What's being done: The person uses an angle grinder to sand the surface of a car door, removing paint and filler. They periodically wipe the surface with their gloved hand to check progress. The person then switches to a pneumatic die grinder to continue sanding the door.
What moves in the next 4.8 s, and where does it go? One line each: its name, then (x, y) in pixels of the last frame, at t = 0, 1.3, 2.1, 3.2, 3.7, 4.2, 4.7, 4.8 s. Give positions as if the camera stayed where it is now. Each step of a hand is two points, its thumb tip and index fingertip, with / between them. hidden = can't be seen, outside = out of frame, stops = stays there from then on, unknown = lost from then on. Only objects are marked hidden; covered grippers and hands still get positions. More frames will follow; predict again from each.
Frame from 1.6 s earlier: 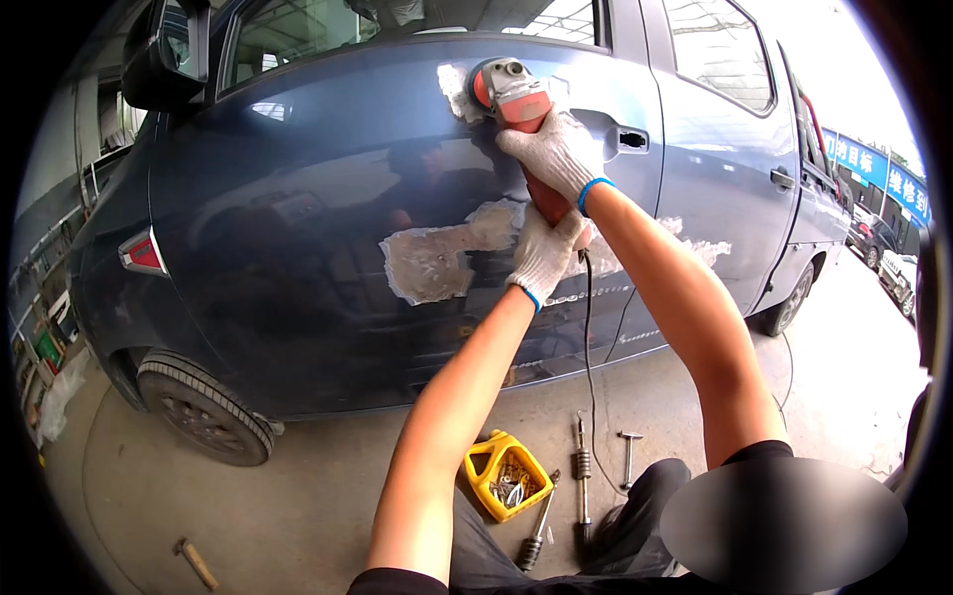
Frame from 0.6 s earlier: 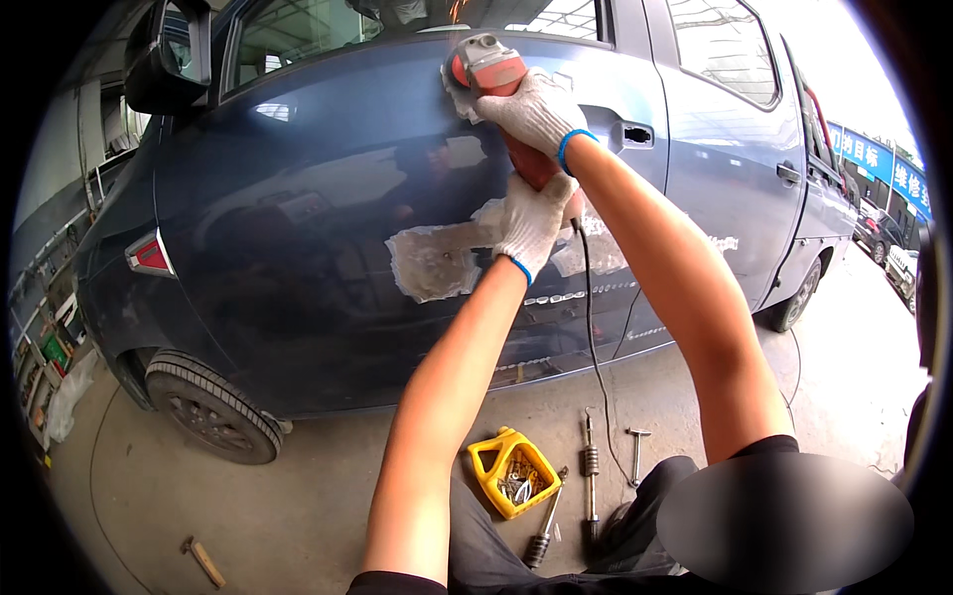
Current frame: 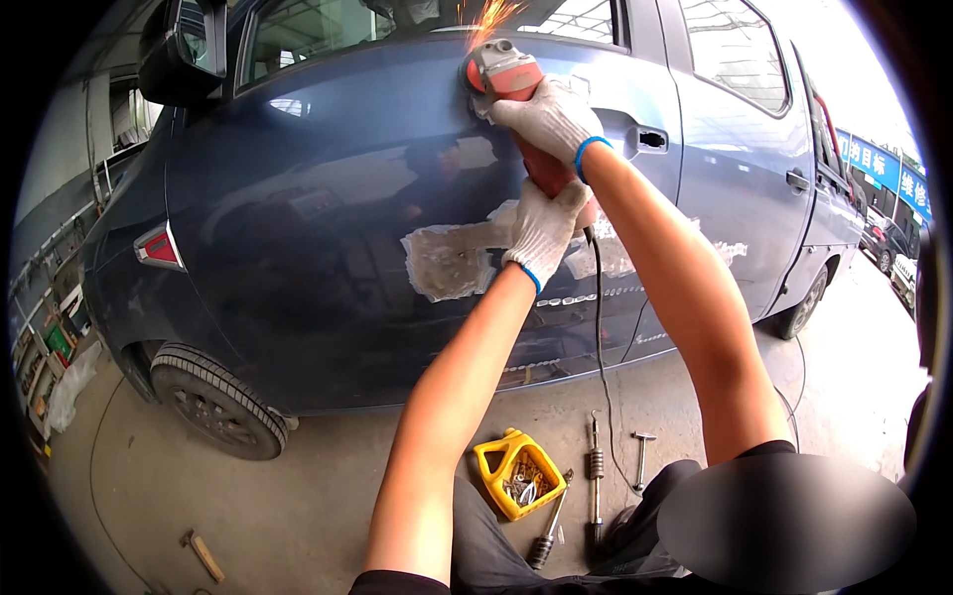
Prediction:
red and silver angle grinder: (529, 109) (594, 254) (509, 333) (483, 301) (481, 301) (498, 304) (463, 312) (473, 324)
left hand: (587, 185)/(561, 179) (594, 312)/(597, 299) (539, 379)/(524, 346) (493, 326)/(514, 310) (522, 348)/(501, 314) (526, 359)/(508, 327) (503, 357)/(491, 330) (509, 361)/(490, 332)
right hand: (499, 110)/(529, 109) (572, 270)/(605, 243) (483, 344)/(518, 312) (463, 316)/(500, 275) (459, 315)/(496, 278) (465, 318)/(506, 284) (443, 330)/(479, 288) (450, 338)/(484, 298)

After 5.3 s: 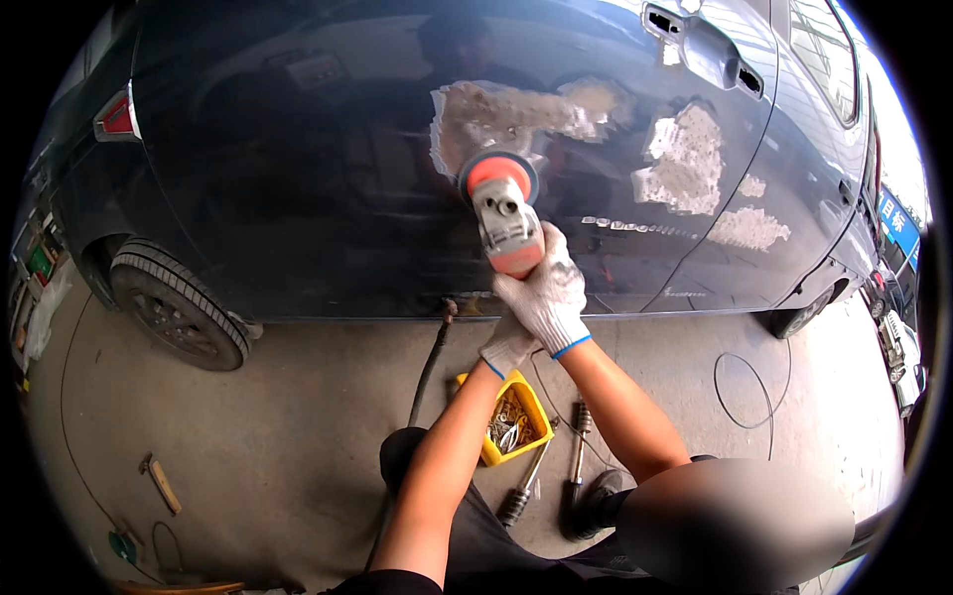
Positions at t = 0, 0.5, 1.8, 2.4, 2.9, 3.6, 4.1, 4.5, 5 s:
red and silver angle grinder: (517, 259) (485, 237) (560, 280) (525, 263) (536, 266) (561, 239) (532, 220) (551, 200) (591, 221)
left hand: (543, 295)/(536, 271) (516, 275)/(523, 260) (574, 320)/(569, 288) (544, 284)/(542, 266) (547, 282)/(542, 262) (570, 282)/(564, 259) (565, 269)/(562, 242) (572, 258)/(571, 246) (593, 285)/(588, 268)
right hand: (499, 273)/(540, 223) (476, 257)/(511, 209) (536, 284)/(581, 246) (507, 275)/(550, 232) (515, 275)/(558, 230) (529, 245)/(579, 206) (519, 234)/(569, 191) (532, 220)/(585, 185) (565, 230)/(615, 206)

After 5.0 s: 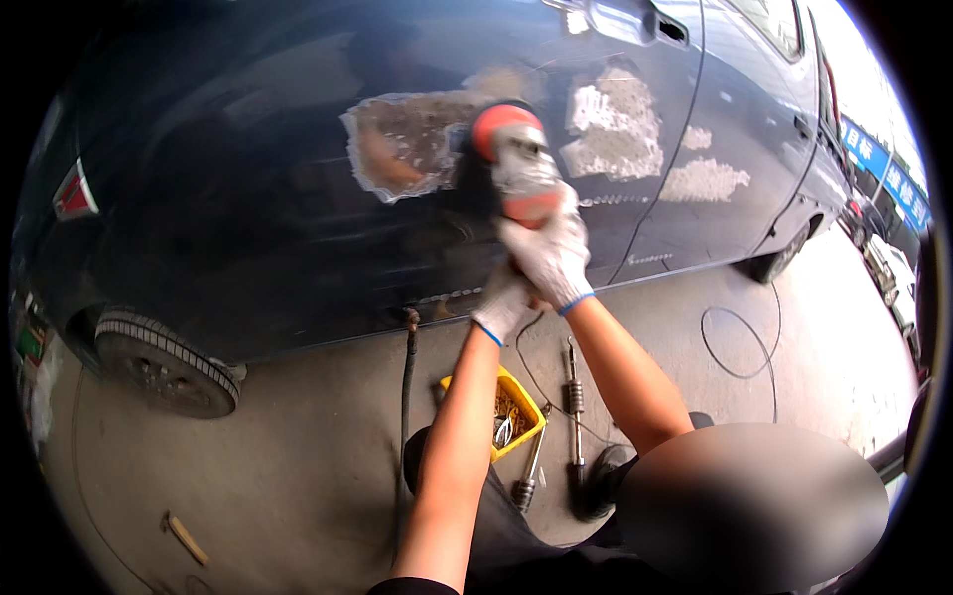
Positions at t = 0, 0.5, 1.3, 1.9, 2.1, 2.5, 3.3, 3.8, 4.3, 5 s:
red and silver angle grinder: (532, 205) (486, 213) (595, 304) (685, 324) (689, 328) (677, 326) (577, 208) (582, 236) (560, 238) (558, 260)
left hand: (547, 268)/(542, 252) (512, 258)/(503, 241) (592, 384)/(586, 343) (487, 209)/(459, 163) (548, 174)/(546, 120) (546, 253)/(561, 207) (564, 288)/(527, 253) (565, 306)/(527, 268) (548, 311)/(512, 277) (554, 331)/(524, 294)
right hand: (501, 220)/(551, 186) (461, 235)/(505, 187) (570, 317)/(607, 287) (676, 320)/(690, 311) (682, 324)/(692, 314) (669, 320)/(681, 314) (564, 207)/(598, 201) (571, 226)/(604, 231) (547, 234)/(584, 232) (544, 260)/(580, 254)

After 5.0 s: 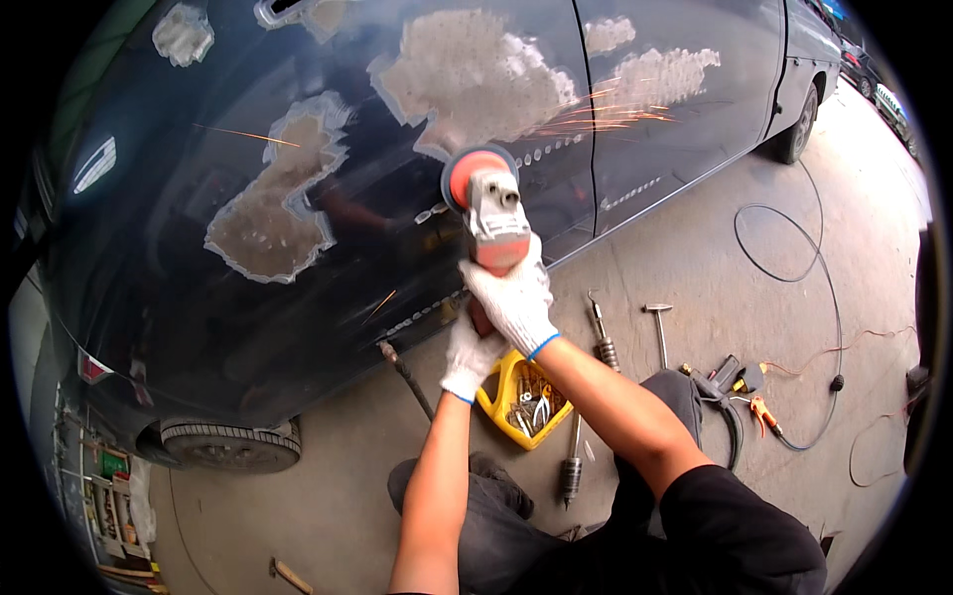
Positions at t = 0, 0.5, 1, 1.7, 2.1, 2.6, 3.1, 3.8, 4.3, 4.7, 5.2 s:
red and silver angle grinder: (497, 250) (509, 223) (519, 228) (521, 217) (542, 207) (567, 188) (552, 177) (561, 164) (557, 170) (570, 168) (560, 151)
left hand: (519, 328)/(485, 291) (526, 306)/(494, 268) (539, 287)/(527, 253) (511, 252)/(538, 238) (550, 266)/(541, 239) (578, 275)/(542, 230) (582, 264)/(544, 221) (570, 258)/(536, 220) (562, 259)/(525, 214) (569, 255)/(543, 219) (566, 254)/(538, 215)
right hand: (467, 265)/(517, 235) (478, 237)/(530, 209) (497, 238)/(541, 206) (502, 228)/(545, 191) (518, 220)/(566, 187) (542, 195)/(588, 176) (535, 192)/(577, 168) (538, 171)/(579, 162) (532, 173)/(577, 163) (545, 160)/(580, 154) (538, 156)/(577, 155)

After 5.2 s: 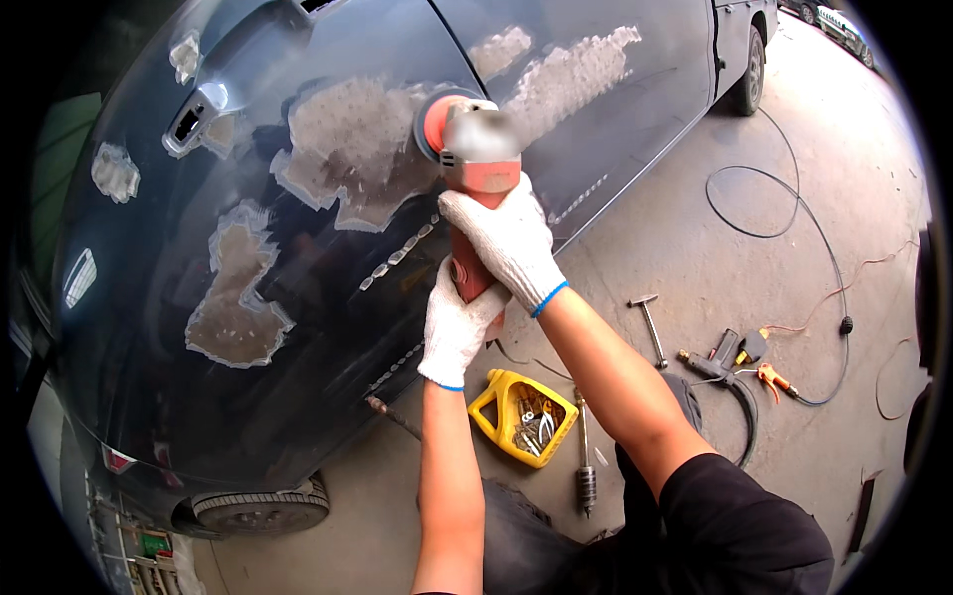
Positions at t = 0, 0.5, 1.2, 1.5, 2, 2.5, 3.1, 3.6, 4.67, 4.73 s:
red and silver angle grinder: (479, 190) (476, 192) (489, 203) (482, 189) (480, 187) (494, 202) (522, 221) (598, 194) (456, 190) (459, 192)
left hand: (507, 292)/(477, 257) (510, 288)/(478, 257) (514, 298)/(485, 261) (509, 288)/(478, 254) (516, 288)/(486, 258) (518, 297)/(487, 265) (537, 308)/(508, 275) (426, 145)/(373, 97) (476, 277)/(455, 264) (477, 280)/(458, 269)
right hand: (452, 206)/(500, 188) (447, 205)/(496, 182) (456, 215)/(505, 192) (456, 204)/(499, 180) (457, 202)/(498, 181) (464, 210)/(502, 186) (492, 220)/(527, 204) (581, 177)/(594, 172) (413, 211)/(474, 177) (418, 213)/(478, 180)

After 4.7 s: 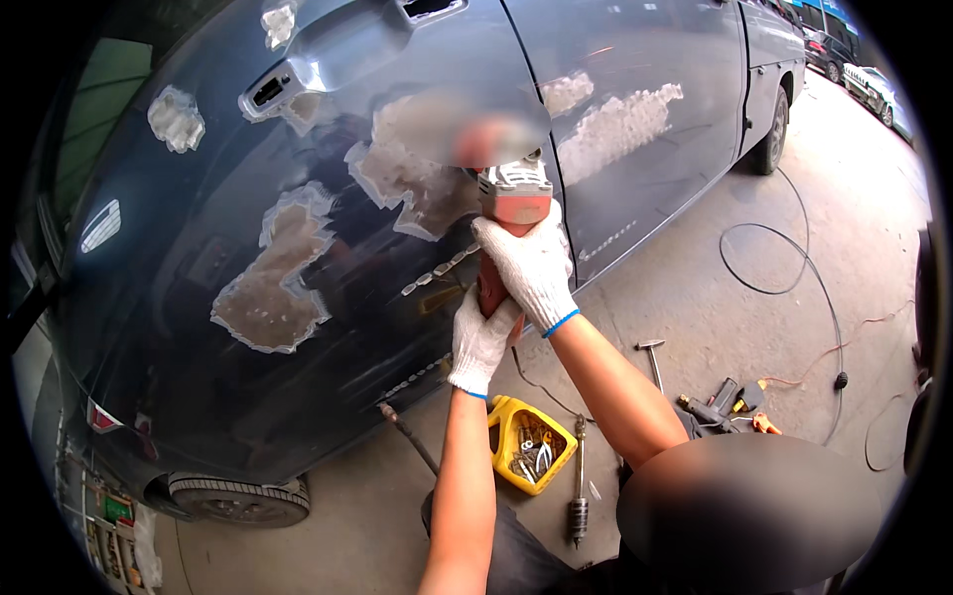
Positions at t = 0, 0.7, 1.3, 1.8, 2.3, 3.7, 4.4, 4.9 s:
red and silver angle grinder: (512, 213) (506, 208) (508, 202) (498, 198) (489, 185) (499, 204) (485, 221) (503, 243)
left hand: (518, 297)/(496, 286) (516, 290)/(487, 272) (510, 284)/(490, 272) (509, 278)/(484, 259) (512, 269)/(496, 257) (518, 286)/(499, 267) (508, 299)/(485, 283) (512, 321)/(494, 295)
right hand: (478, 225)/(532, 205) (468, 220)/(521, 199) (476, 212)/(531, 198) (462, 210)/(519, 185) (456, 201)/(519, 166) (461, 219)/(522, 190) (450, 240)/(502, 205) (464, 261)/(519, 230)

